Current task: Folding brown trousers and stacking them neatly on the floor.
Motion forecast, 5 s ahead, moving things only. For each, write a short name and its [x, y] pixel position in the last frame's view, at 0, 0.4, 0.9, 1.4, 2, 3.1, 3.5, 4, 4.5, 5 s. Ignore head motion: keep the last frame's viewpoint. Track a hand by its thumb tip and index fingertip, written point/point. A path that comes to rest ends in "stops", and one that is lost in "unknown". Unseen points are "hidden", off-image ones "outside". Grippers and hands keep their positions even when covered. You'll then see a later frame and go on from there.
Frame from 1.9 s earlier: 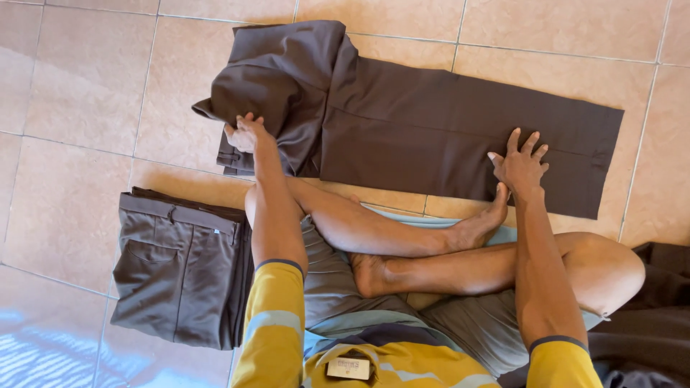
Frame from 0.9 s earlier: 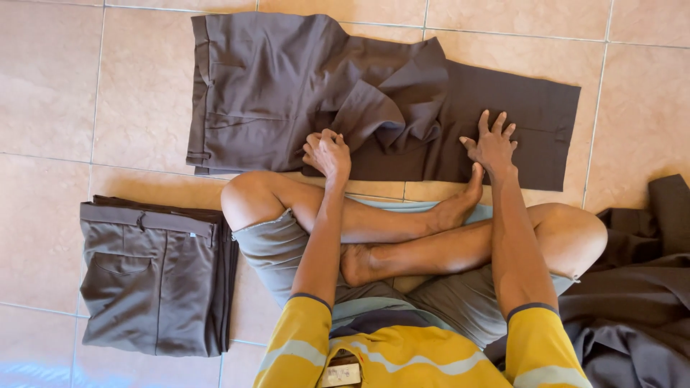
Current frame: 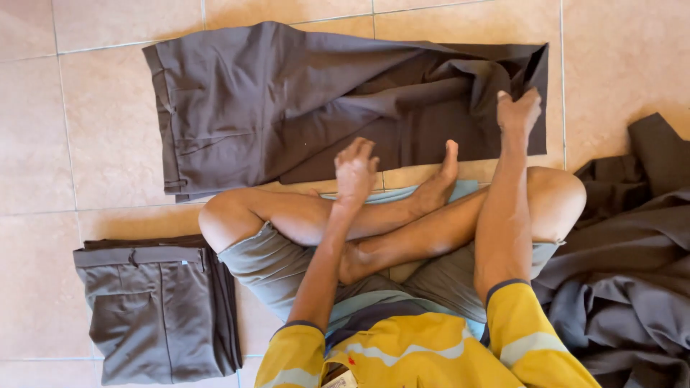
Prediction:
brown trousers: [334, 106] [333, 101] [337, 105] [303, 108] [274, 114] [278, 111] [276, 111] [269, 112] [259, 129] [285, 119]
left hand: [375, 160]/[373, 144] [328, 138]/[333, 137] [306, 181]/[306, 171] [294, 150]/[275, 121] [318, 168]/[303, 143] [321, 173]/[290, 138] [321, 175]/[291, 139] [358, 172]/[310, 122] [261, 124]/[250, 85] [308, 164]/[313, 146]
right hand: [501, 94]/[526, 88] [519, 67]/[521, 71] [529, 87]/[551, 84] [476, 108]/[498, 86] [482, 79]/[484, 80] [459, 101]/[493, 77] [463, 114]/[487, 92] [446, 69]/[462, 67] outside [452, 121]/[465, 120]

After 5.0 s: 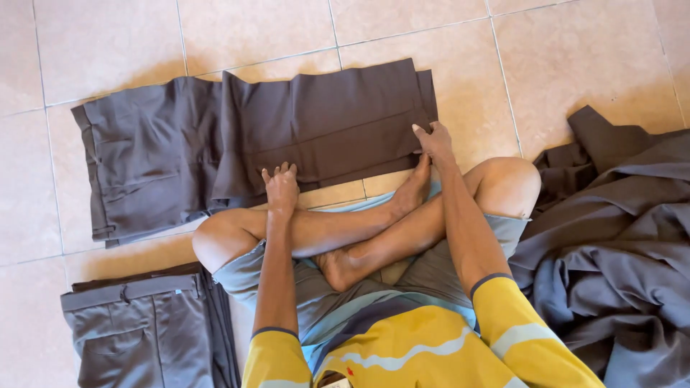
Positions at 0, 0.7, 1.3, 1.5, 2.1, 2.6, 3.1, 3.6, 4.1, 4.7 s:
brown trousers: [264, 142] [264, 138] [262, 135] [259, 137] [231, 147] [269, 132] [277, 129] [245, 138] [267, 137] [323, 125]
left hand: [290, 183]/[294, 165] [299, 189]/[300, 180] [313, 185]/[311, 168] [322, 188]/[325, 172] [328, 190]/[328, 172] [326, 181]/[318, 171] [315, 169]/[311, 157] [283, 164]/[268, 161] [288, 169]/[276, 154] [355, 155]/[347, 146]
right hand: [416, 128]/[428, 127] [429, 127]/[438, 126] [438, 119]/[442, 114] [430, 95]/[434, 88] [369, 130]/[381, 127] [424, 104]/[445, 98] [409, 109]/[408, 101] [364, 119]/[374, 113] [395, 126]/[407, 123] [439, 76]/[445, 78]

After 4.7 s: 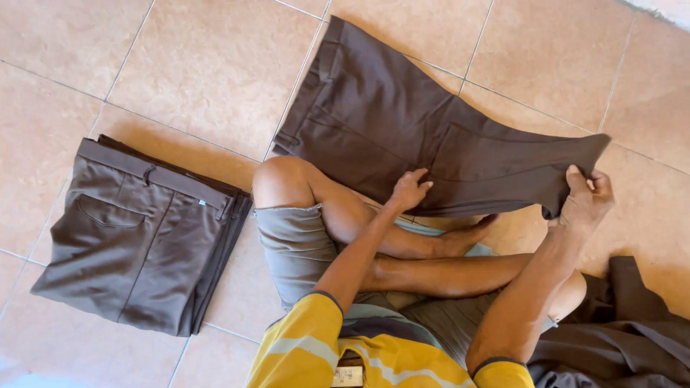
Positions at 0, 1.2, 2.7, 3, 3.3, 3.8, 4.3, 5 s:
brown trousers: [426, 140] [410, 129] [440, 128] [443, 141] [451, 135] [461, 132] [447, 134] [432, 141]
left hand: [429, 181]/[424, 168] [407, 171]/[404, 157] [459, 194]/[459, 185] [415, 193]/[414, 179] [403, 180]/[400, 156] [423, 155]/[418, 134] [406, 148]/[394, 118] [370, 139]/[356, 134]
right hand: [570, 168]/[575, 173] [446, 166]/[480, 157] [480, 195]/[462, 179] [455, 183]/[476, 186] [455, 183]/[477, 187] [430, 163]/[462, 142] [462, 165]/[489, 155] [469, 174]/[484, 180]

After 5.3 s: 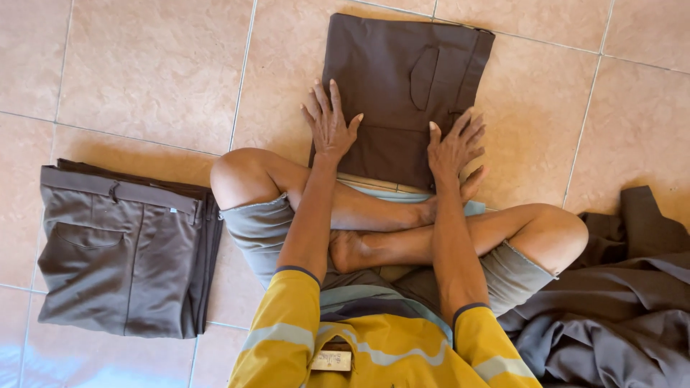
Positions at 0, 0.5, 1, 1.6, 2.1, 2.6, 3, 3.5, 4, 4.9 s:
brown trousers: [401, 99] [400, 101] [402, 101] [402, 100] [383, 98] [258, 105] [37, 230] [99, 267] [104, 263] hidden
left hand: [360, 115]/[330, 87] [358, 114]/[329, 87] [353, 115]/[316, 95] [347, 114]/[322, 106] [326, 109]/[316, 103] [169, 139]/[172, 127] outside [120, 327]/[116, 340] [134, 322]/[130, 340] [397, 136]/[366, 93]
right hand: [434, 123]/[471, 111] [442, 122]/[480, 121] [442, 126]/[471, 130] [438, 122]/[464, 126] [434, 94]/[445, 92] [312, 56]/[320, 48] [67, 136]/[69, 116] [143, 212]/[138, 186] [158, 202]/[150, 189] [512, 186]/[574, 178]

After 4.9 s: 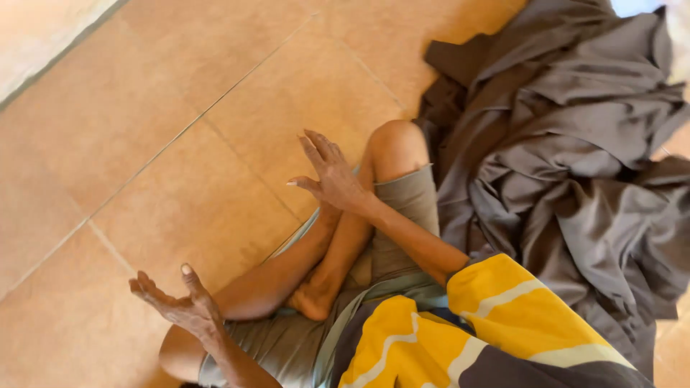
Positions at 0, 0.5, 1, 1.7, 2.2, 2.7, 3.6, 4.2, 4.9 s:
brown trousers: [604, 242] [604, 242] [604, 242] [607, 231] [618, 219] [594, 172] [318, 157] [282, 176] [198, 255]
left hand: [187, 270]/[143, 276] [437, 120]/[400, 72] [575, 198]/[590, 142] [544, 258]/[560, 196] [549, 239]/[570, 233] [524, 175]/[533, 161] [215, 225]/[206, 227] [227, 263]/[227, 268] [156, 286]/[127, 287]
right hand: [291, 184]/[302, 140] [463, 150]/[511, 114] [537, 227]/[617, 195] [552, 278]/[623, 239] [520, 248]/[582, 223] [509, 148]/[524, 139] [204, 185]/[212, 166] [273, 250]/[240, 216] [238, 339]/[217, 320]

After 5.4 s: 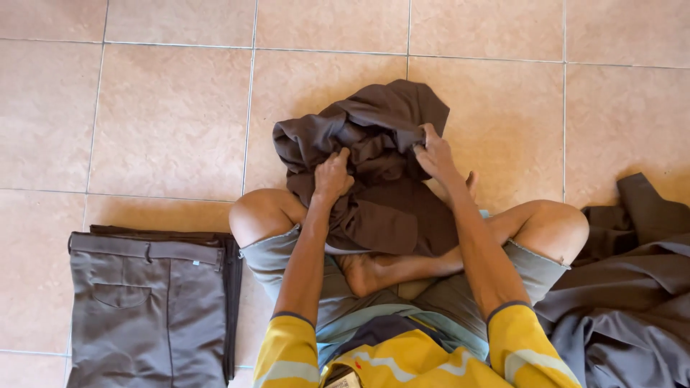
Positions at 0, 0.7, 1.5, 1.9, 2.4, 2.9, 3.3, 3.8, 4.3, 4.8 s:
brown trousers: [369, 162] [371, 171] [373, 164] [374, 165] [377, 174] [392, 173] [388, 184] [375, 179] [370, 177] [407, 184]
left hand: [344, 176]/[346, 155] [363, 142]/[350, 107] [419, 231]/[408, 221] [387, 150]/[371, 129] [384, 162]/[369, 143] [381, 164]/[367, 144] [432, 181]/[421, 132] [338, 145]/[336, 142] [327, 146]/[330, 142] [469, 155]/[476, 145]
right hand: [420, 145]/[423, 132] [412, 174]/[430, 145] [479, 141]/[460, 128] [407, 191]/[404, 178] [375, 130]/[384, 91] [448, 163]/[447, 150] [445, 186]/[441, 162] [467, 171]/[467, 155] [443, 246]/[432, 232] [469, 199]/[469, 182]

